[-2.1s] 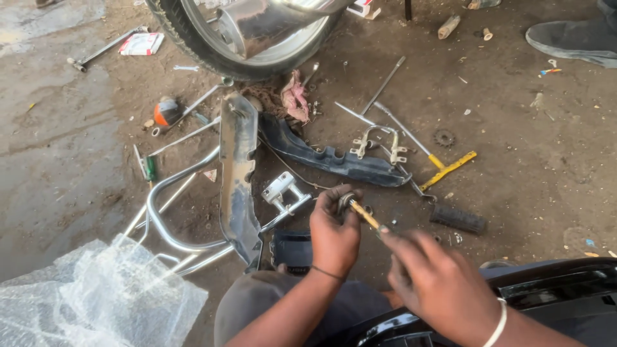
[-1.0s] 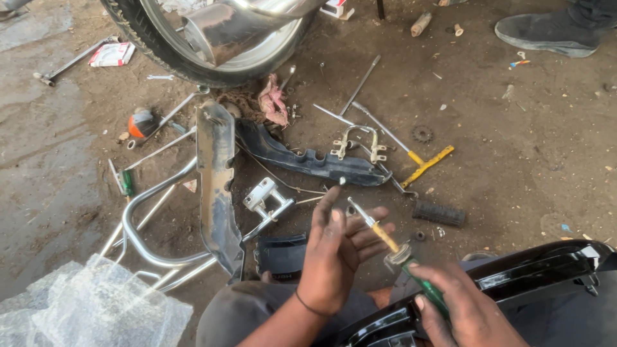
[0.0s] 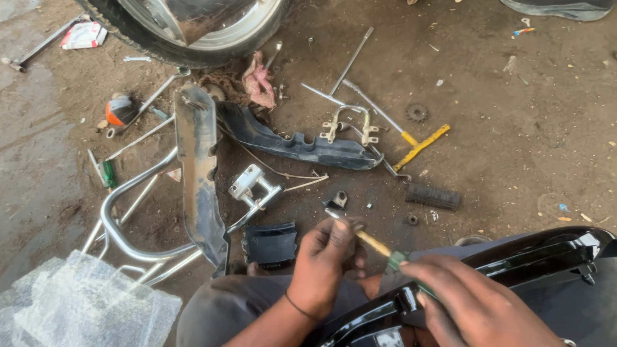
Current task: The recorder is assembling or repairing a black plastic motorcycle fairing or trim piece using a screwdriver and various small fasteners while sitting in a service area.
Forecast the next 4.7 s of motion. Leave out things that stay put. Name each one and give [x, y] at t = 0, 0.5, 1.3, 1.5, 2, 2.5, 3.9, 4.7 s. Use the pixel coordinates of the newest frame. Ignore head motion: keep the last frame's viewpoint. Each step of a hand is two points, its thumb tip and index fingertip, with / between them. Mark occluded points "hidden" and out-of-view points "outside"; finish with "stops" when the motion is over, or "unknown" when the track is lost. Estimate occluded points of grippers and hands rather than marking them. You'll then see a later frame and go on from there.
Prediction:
green-handled screwdriver with yellow shaft: [388, 254] [391, 258] [385, 191] [369, 203] [378, 214] [378, 219] [378, 218] [379, 226]
small metal mounting bracket: [351, 229] [330, 226] [368, 246] [370, 246] [373, 249] [384, 258] [383, 262] [381, 278]
left hand: [349, 224]/[369, 229] [303, 201]/[330, 205] [366, 244]/[377, 229] [368, 248]/[380, 231] [379, 255]/[384, 235] [373, 271]/[388, 242] [380, 265]/[387, 253] [376, 261]/[392, 254]
right hand: [423, 303]/[408, 267] [418, 303]/[404, 262] [407, 229]/[391, 187] [383, 237]/[376, 216] [389, 247]/[382, 238] [389, 262]/[380, 239] [390, 265]/[381, 239] [382, 275]/[380, 250]

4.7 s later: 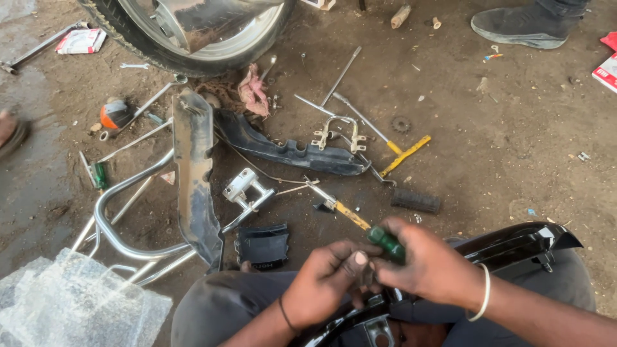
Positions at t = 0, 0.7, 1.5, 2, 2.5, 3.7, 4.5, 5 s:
green-handled screwdriver with yellow shaft: [366, 227] [360, 241] [360, 206] [348, 219] [350, 217] [342, 217] [557, 145] [598, 217]
small metal mounting bracket: [367, 277] [360, 272] [345, 248] [332, 252] [335, 246] [340, 240] [507, 165] hidden
round rubber grommet: hidden hidden [349, 242] [340, 244] [335, 241] hidden [330, 234] hidden
left hand: [363, 260]/[377, 254] [360, 270]/[376, 263] [339, 233]/[352, 229] [328, 227]/[340, 233] [316, 220]/[345, 230] [327, 219]/[338, 229] [326, 230]/[338, 210] [312, 223]/[323, 197]
right hand: [368, 272]/[367, 250] [370, 272]/[377, 242] [356, 241]/[353, 232] [347, 253]/[343, 242] [346, 252]/[351, 241] [341, 252]/[345, 237] [532, 174]/[517, 169] [580, 236]/[587, 243]

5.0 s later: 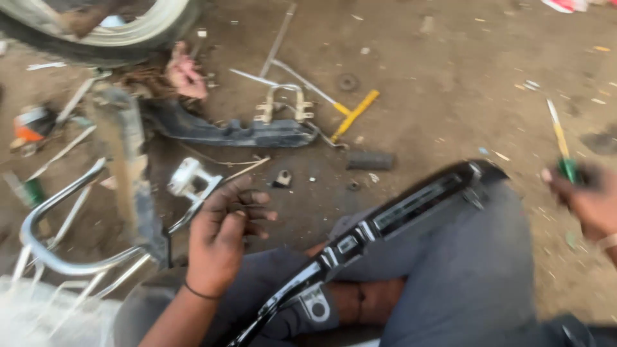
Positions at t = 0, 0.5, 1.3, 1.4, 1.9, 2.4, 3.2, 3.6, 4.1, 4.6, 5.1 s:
glossy black motorcycle fairing: [347, 246] [347, 246] [330, 281] [333, 277] [348, 273] [524, 230] [302, 309] [289, 289] [290, 276] [296, 274] [288, 281]
round rubber grommet: hidden hidden outside outside outside [540, 299] outside [369, 322] [359, 310] [365, 309] [350, 317]
left hand: [239, 212]/[251, 181] outside/[262, 303] outside outside outside [496, 316]/[481, 310] [378, 335]/[368, 326] [359, 325]/[368, 319] [343, 312]/[365, 308] [349, 312]/[363, 310] [350, 317]/[363, 304]
right hand: [546, 177]/[555, 183] [519, 247]/[512, 244] outside outside outside [559, 313]/[573, 284] outside [383, 342]/[371, 319] [378, 326]/[357, 308] [383, 330]/[371, 312] [381, 336]/[350, 312]

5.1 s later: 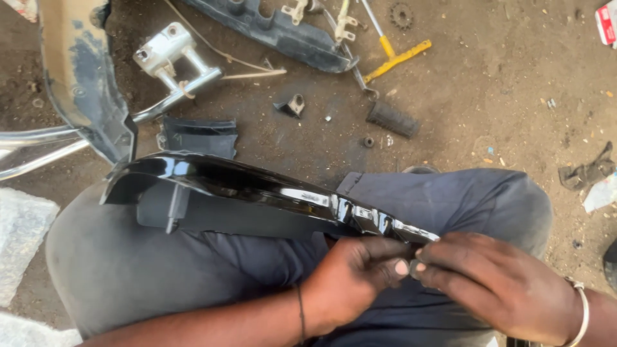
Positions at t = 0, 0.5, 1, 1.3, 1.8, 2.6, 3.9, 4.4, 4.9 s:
glossy black motorcycle fairing: [362, 215] [362, 213] [363, 222] [359, 223] [360, 224] [352, 218] [327, 240] [350, 211] [363, 209]
round rubber grommet: [416, 268] [411, 266] [411, 277] [411, 276] [418, 273] [407, 268] [389, 288] [407, 260] [400, 259]
left hand: [407, 266]/[415, 255] [404, 266]/[412, 266] [400, 277]/[402, 281] [404, 276]/[403, 280] [402, 275]/[406, 273] [397, 268]/[396, 266] [371, 284]/[373, 275] [402, 255]/[396, 256] [409, 252]/[406, 249]
right hand: [451, 292]/[426, 264] [448, 294]/[432, 273] [442, 298]/[421, 282] [436, 299]/[425, 274] [419, 295]/[431, 267] [411, 318]/[425, 265] unknown

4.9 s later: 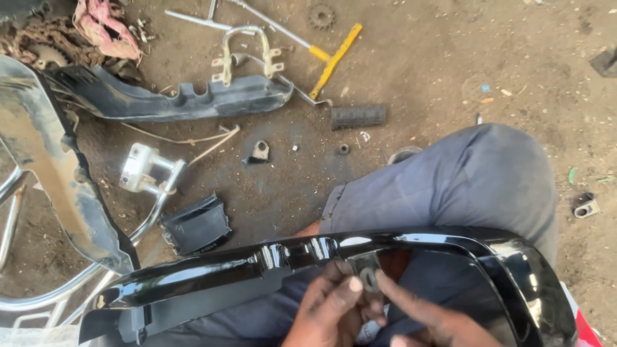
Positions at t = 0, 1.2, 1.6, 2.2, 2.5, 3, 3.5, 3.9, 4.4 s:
glossy black motorcycle fairing: [297, 254] [304, 272] [302, 262] [317, 261] [314, 268] [300, 264] [303, 274] stops
round rubber grommet: [369, 280] hidden hidden hidden hidden hidden [379, 308] [381, 311] hidden
left hand: [354, 283]/[365, 271] [362, 290]/[365, 287] [369, 286]/[366, 284] [365, 306]/[364, 274] [380, 321]/[385, 301] [363, 328]/[373, 298] [358, 314]/[377, 297] [363, 305]/[378, 303] [364, 306]/[376, 298]
right hand: [402, 345]/[382, 286] [387, 345]/[354, 307] unknown

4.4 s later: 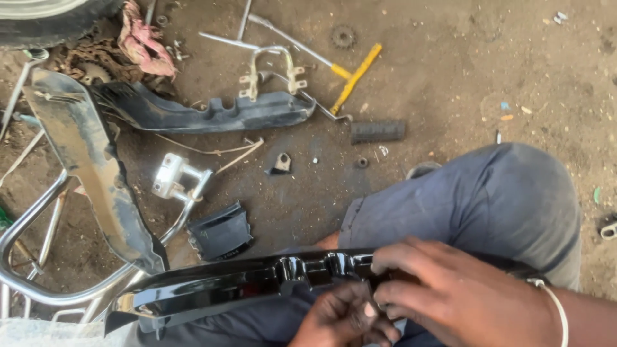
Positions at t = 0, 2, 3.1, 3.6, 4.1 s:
glossy black motorcycle fairing: [314, 267] [323, 248] [336, 240] [336, 236] [339, 230]
round rubber grommet: hidden [404, 267] [405, 280] stops
left hand: [371, 304]/[384, 299] [387, 277]/[400, 264] outside outside outside
right hand: [407, 319]/[385, 294] outside outside outside outside

